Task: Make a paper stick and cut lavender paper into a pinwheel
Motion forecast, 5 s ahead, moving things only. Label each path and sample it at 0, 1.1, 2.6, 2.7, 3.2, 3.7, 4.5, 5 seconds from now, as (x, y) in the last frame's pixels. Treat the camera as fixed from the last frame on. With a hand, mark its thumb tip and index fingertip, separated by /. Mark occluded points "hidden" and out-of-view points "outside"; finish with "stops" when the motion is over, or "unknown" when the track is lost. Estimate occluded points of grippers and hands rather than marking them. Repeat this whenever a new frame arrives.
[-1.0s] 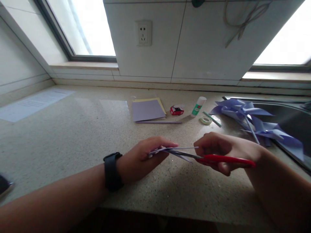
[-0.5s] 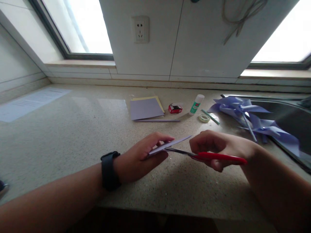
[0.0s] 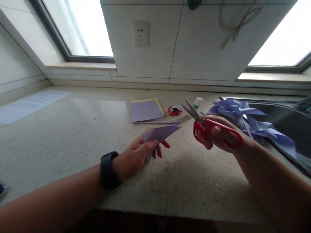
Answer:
red-handled scissors: (205, 125) (185, 128) (225, 147) (227, 146) (227, 149) (226, 149) (225, 151) (223, 156)
lavender paper folded into a triangle: (158, 135) (174, 149) (170, 146) (170, 147) (169, 150) (169, 152) (169, 152) (170, 156)
left hand: (160, 140)/(168, 145) (166, 156)/(170, 146) (165, 152)/(178, 144) (165, 153)/(180, 145) (162, 155)/(176, 148) (165, 158)/(179, 151) (161, 157)/(178, 151) (166, 162)/(182, 151)
right hand: (210, 132)/(203, 139) (175, 140)/(175, 137) (233, 161)/(225, 153) (237, 163)/(226, 153) (239, 164)/(228, 155) (239, 165)/(226, 156) (242, 168)/(225, 158) (243, 176)/(222, 161)

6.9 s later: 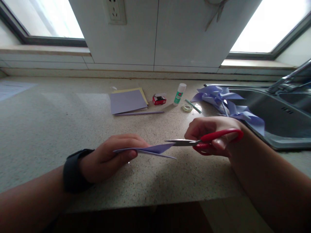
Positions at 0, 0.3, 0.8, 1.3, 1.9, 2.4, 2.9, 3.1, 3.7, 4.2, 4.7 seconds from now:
red-handled scissors: (202, 140) (201, 140) (197, 140) (194, 141) (194, 144) (193, 146) (193, 137) (193, 138) (191, 138) stops
lavender paper folded into a triangle: (147, 150) (144, 149) (142, 145) (142, 147) (145, 150) (146, 152) (149, 136) (151, 135) (151, 136) (152, 136) (153, 139)
left hand: (136, 154)/(154, 150) (137, 155)/(153, 147) (137, 148)/(149, 141) (138, 153)/(154, 142) (139, 156)/(159, 143) (140, 159)/(161, 143) (132, 139)/(139, 132) (134, 138)/(143, 133) (135, 138)/(144, 134) (134, 139)/(143, 134) (139, 141)/(148, 137)
right hand: (219, 150)/(209, 153) (219, 149)/(210, 150) (214, 152)/(208, 146) (207, 158)/(200, 147) (209, 159)/(199, 150) (208, 166)/(198, 150) (206, 152)/(201, 141) (208, 153)/(199, 142) (201, 153)/(199, 143) (197, 152)/(196, 142) (195, 156)/(196, 144)

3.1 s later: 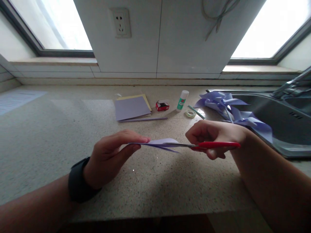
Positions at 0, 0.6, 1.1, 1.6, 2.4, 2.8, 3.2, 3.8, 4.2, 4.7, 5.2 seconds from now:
red-handled scissors: (198, 146) (196, 146) (195, 146) (194, 147) (191, 150) (191, 150) (189, 151) (188, 152) (187, 153) (187, 153) (194, 149)
lavender paper folded into a triangle: (156, 144) (156, 144) (157, 144) (158, 147) (158, 150) (158, 150) (159, 150) (159, 151) (159, 152) (160, 153) (158, 147)
left hand: (140, 146)/(148, 142) (140, 146)/(149, 142) (140, 147)/(148, 142) (144, 150)/(153, 145) (146, 153)/(156, 148) (146, 153)/(156, 148) (145, 153)/(154, 147) (147, 154)/(157, 148) (148, 154)/(158, 148) (147, 154)/(158, 150) (144, 149)/(153, 145)
right hand: (214, 163)/(204, 150) (206, 162)/(204, 151) (203, 161)/(201, 150) (201, 165)/(201, 152) (199, 167)/(199, 154) (200, 171)/(198, 154) (196, 170)/(197, 155) (191, 170)/(195, 157) (193, 174)/(195, 157) (189, 172)/(194, 157) (200, 169)/(201, 151)

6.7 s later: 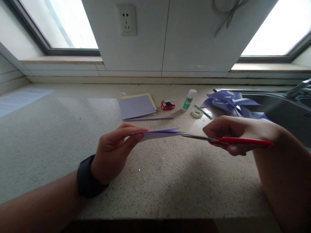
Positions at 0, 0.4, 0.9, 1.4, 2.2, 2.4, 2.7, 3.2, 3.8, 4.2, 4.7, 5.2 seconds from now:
red-handled scissors: (221, 140) (224, 140) (219, 140) (219, 140) (216, 139) (216, 140) (216, 140) (216, 140) (203, 128) (192, 119) stops
lavender paper folded into a triangle: (154, 134) (153, 133) (152, 133) (151, 133) (150, 135) (150, 135) (150, 136) (151, 136) (140, 130) stops
left hand: (141, 136)/(147, 130) (140, 134)/(145, 129) (140, 133)/(144, 128) (140, 132)/(145, 128) (140, 131)/(144, 127) (140, 131)/(144, 127) (142, 132)/(145, 127) (141, 132)/(145, 127) (140, 122)/(140, 122) (139, 120)/(140, 123) (137, 122)/(140, 123) (137, 123)/(141, 123)
right hand: (234, 156)/(223, 146) (236, 157)/(227, 145) (229, 157)/(222, 147) (228, 157)/(222, 147) (225, 154)/(221, 147) (224, 154)/(220, 147) (226, 154)/(220, 147) (227, 156)/(220, 147) (194, 137)/(205, 131) (190, 123)/(195, 113) stops

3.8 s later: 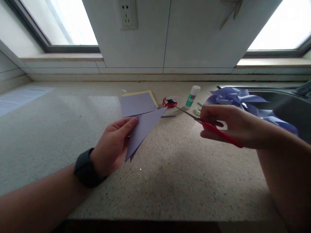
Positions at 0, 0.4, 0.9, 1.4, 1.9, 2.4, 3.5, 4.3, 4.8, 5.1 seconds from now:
red-handled scissors: (207, 126) (196, 116) (195, 117) (196, 117) (196, 117) (196, 117) (188, 119) (193, 114) (198, 112) (208, 135)
lavender paper folded into a triangle: (141, 129) (139, 127) (140, 128) (140, 128) (141, 128) (143, 129) (148, 133) (149, 129) (145, 127) (142, 128)
left hand: (141, 120)/(141, 120) (140, 118)/(141, 121) (138, 120)/(141, 121) (138, 121)/(142, 122) (139, 120)/(141, 120) (142, 120)/(141, 120) (143, 127)/(143, 124) (140, 127)/(142, 125) (138, 123)/(138, 123) (139, 120)/(139, 120)
right hand: (198, 136)/(210, 129) (194, 121)/(199, 111) (194, 121)/(199, 112) (195, 121)/(200, 111) (196, 121)/(201, 112) (197, 121)/(203, 113) (193, 119)/(193, 113) (194, 116)/(199, 110) (197, 116)/(201, 108) (212, 149)/(205, 148)

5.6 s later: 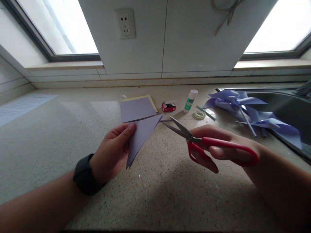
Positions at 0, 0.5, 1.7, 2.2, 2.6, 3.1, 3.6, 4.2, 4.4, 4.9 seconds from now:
red-handled scissors: (200, 143) (198, 143) (216, 150) (215, 150) (214, 150) (215, 152) (214, 153) (213, 154) (213, 156) (213, 158)
lavender paper folded into a triangle: (140, 135) (141, 136) (159, 146) (159, 146) (158, 147) (161, 150) (161, 150) (163, 152) (165, 153) (165, 155)
left hand: (139, 126)/(140, 128) (139, 127)/(139, 127) (142, 145)/(152, 142) (143, 146)/(152, 143) (144, 146)/(153, 144) (146, 150)/(156, 145) (147, 150)/(155, 145) (149, 153)/(159, 147) (150, 155)/(160, 150) (150, 155)/(162, 151)
right hand: (213, 157)/(206, 161) (205, 157)/(202, 160) (229, 170)/(216, 159) (226, 168)/(222, 157) (222, 166)/(223, 156) (221, 171)/(224, 156) (219, 172)/(225, 156) (217, 173)/(223, 157) (218, 175)/(224, 158) (219, 178)/(223, 160)

